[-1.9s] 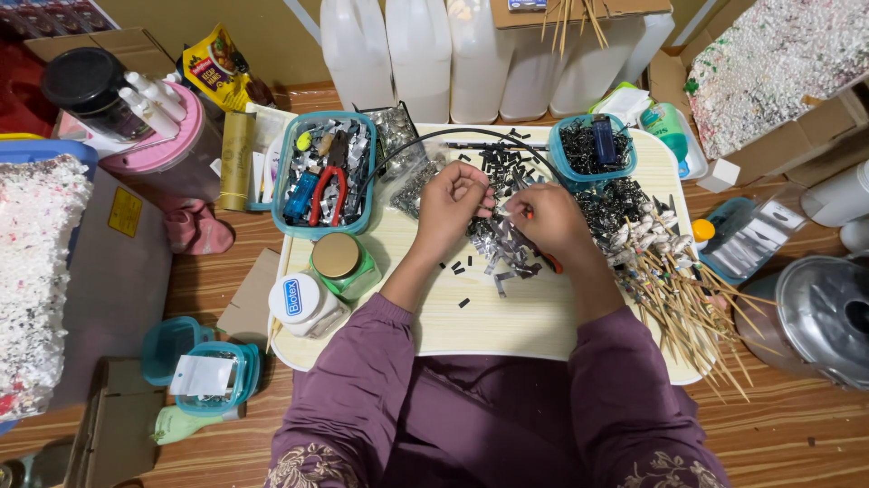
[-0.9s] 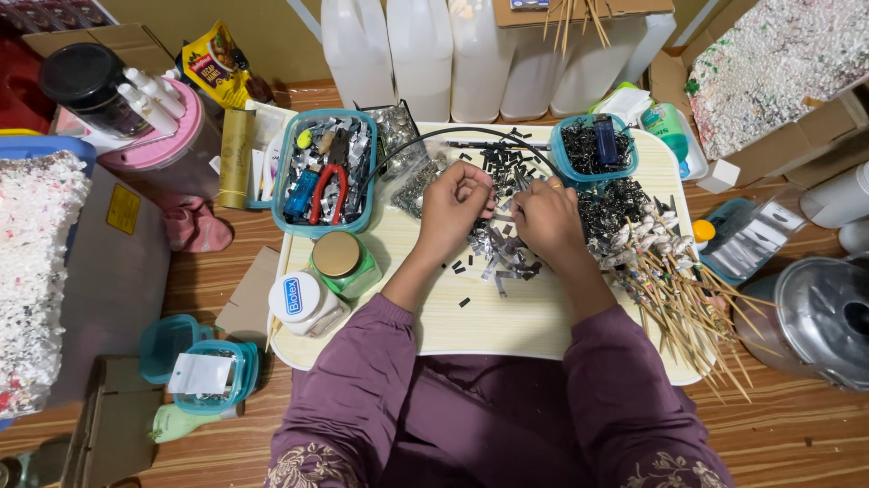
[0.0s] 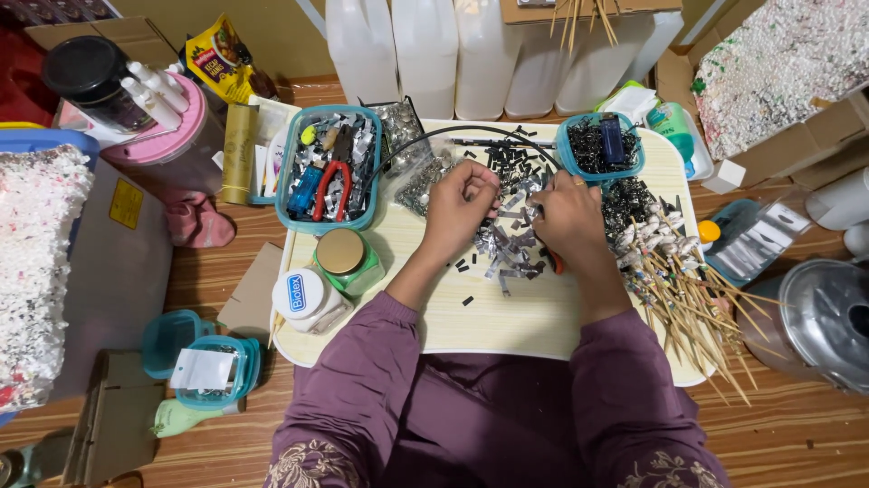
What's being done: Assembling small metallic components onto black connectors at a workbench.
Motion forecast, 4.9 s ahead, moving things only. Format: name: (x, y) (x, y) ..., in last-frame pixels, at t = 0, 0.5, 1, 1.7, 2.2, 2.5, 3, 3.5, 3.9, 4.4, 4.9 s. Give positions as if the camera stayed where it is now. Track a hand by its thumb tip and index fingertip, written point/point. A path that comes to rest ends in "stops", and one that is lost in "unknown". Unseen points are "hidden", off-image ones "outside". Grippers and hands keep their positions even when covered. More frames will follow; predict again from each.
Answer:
right hand: (541, 218)/(532, 207) (542, 214)/(535, 208) (512, 208)/(507, 200) (547, 205)/(542, 206) (533, 217)/(528, 211) (524, 223)/(523, 205) (521, 219)/(523, 211) (517, 220)/(519, 210) (529, 229)/(529, 223) (522, 227)/(522, 221) (527, 212)/(525, 211)

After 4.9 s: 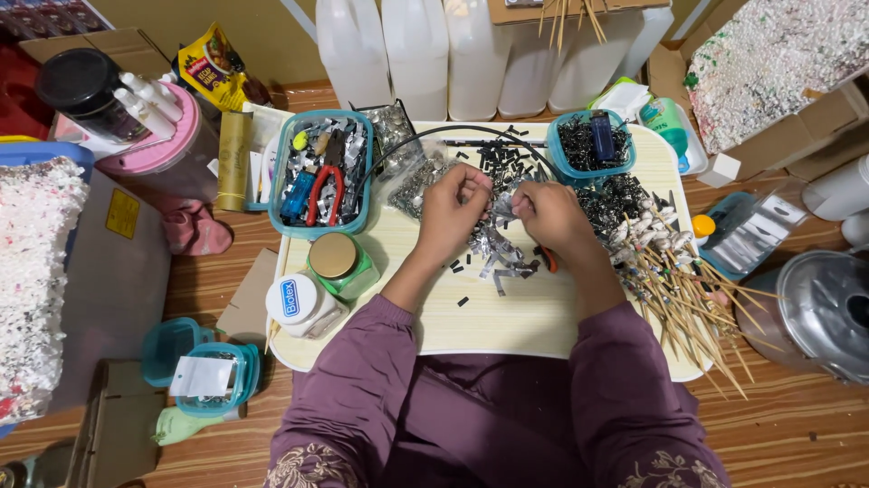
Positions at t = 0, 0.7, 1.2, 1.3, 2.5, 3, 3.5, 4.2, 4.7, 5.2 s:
right hand: (520, 210)/(518, 209) (530, 205)/(510, 177) (520, 202)/(511, 196) (518, 210)/(515, 205) (519, 204)/(515, 204) (512, 207)/(502, 179) (531, 200)/(528, 200) (541, 213)/(544, 214) (518, 224)/(512, 224) (520, 220)/(518, 211)

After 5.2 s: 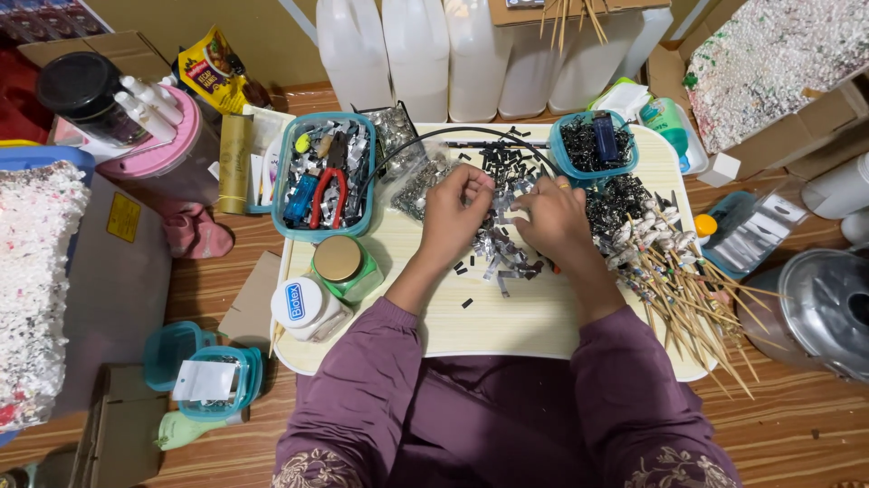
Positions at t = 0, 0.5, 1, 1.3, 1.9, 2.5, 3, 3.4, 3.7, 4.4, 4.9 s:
right hand: (519, 221)/(516, 212) (513, 217)/(514, 197) (504, 211)/(502, 208) (502, 209)/(499, 198) (502, 193)/(501, 191) (497, 200)/(498, 180) (498, 194)/(500, 182) (499, 198)/(499, 188) (508, 194)/(498, 191) (511, 204)/(503, 202) (500, 205)/(499, 208)

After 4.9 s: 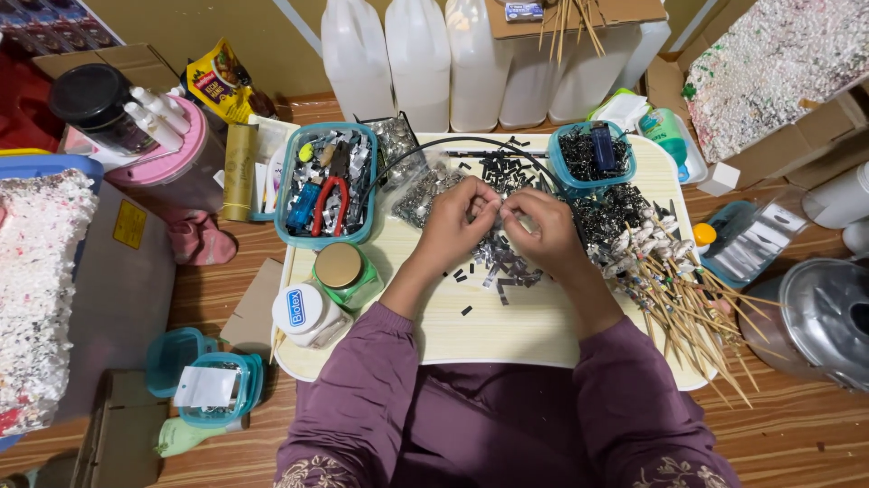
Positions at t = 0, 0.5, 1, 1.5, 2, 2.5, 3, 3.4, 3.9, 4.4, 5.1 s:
small white glue bottle: hidden hidden hidden hidden hidden hidden hidden hidden (471, 196) (466, 183) (472, 176)
left hand: (499, 207)/(497, 202) (497, 207)/(497, 201) (502, 208)/(500, 201) (502, 210)/(501, 203) (506, 209)/(504, 203) (497, 202)/(498, 193) (494, 198)/(496, 190) (496, 194)/(496, 187) (472, 207)/(463, 181) (479, 189)/(470, 179) (477, 181)/(480, 180)
right hand: (501, 213)/(500, 216) (509, 220)/(501, 219) (513, 220)/(503, 222) (508, 218)/(496, 220) (513, 216)/(501, 220) (516, 209)/(503, 210) (516, 209)/(511, 211) (516, 207)/(511, 210) (524, 189)/(521, 196) (525, 189)/(521, 195) (515, 192)/(509, 197)

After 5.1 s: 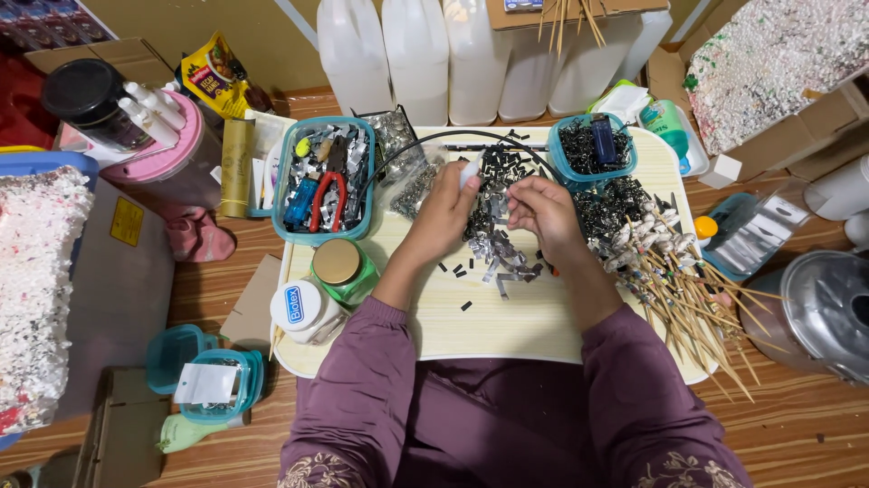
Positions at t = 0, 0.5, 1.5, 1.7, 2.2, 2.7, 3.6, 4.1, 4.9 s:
small white glue bottle: (470, 171) (474, 185) (477, 196) (477, 197) (476, 198) (477, 199) (477, 201) (469, 184) (469, 194)
left hand: (475, 176)/(477, 175) (486, 195)/(475, 182) (487, 204)/(477, 198) (487, 202)/(477, 196) (487, 204)/(478, 200) (486, 204)/(476, 199) (487, 208)/(476, 202) (480, 194)/(475, 178) (473, 206)/(466, 196)

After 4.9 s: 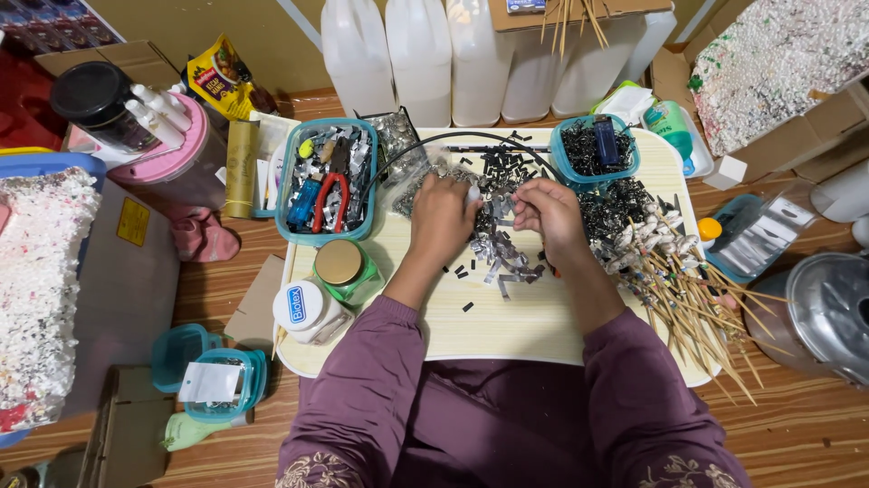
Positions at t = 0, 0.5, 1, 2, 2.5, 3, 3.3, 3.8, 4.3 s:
left hand: (476, 207)/(469, 196) (458, 191)/(467, 169) (493, 201)/(488, 194) (489, 191)/(484, 195) (489, 194)/(486, 203) (490, 203)/(495, 210) (487, 193)/(486, 202) (484, 186)/(481, 193) (486, 187)/(483, 196)
right hand: (520, 191)/(514, 195) (523, 194)/(518, 202) (512, 206)/(507, 208) (504, 201)/(499, 199) (503, 200)/(500, 202) (507, 204)/(507, 202) (518, 191)/(507, 167) (506, 219)/(500, 205) (501, 197)/(496, 196)

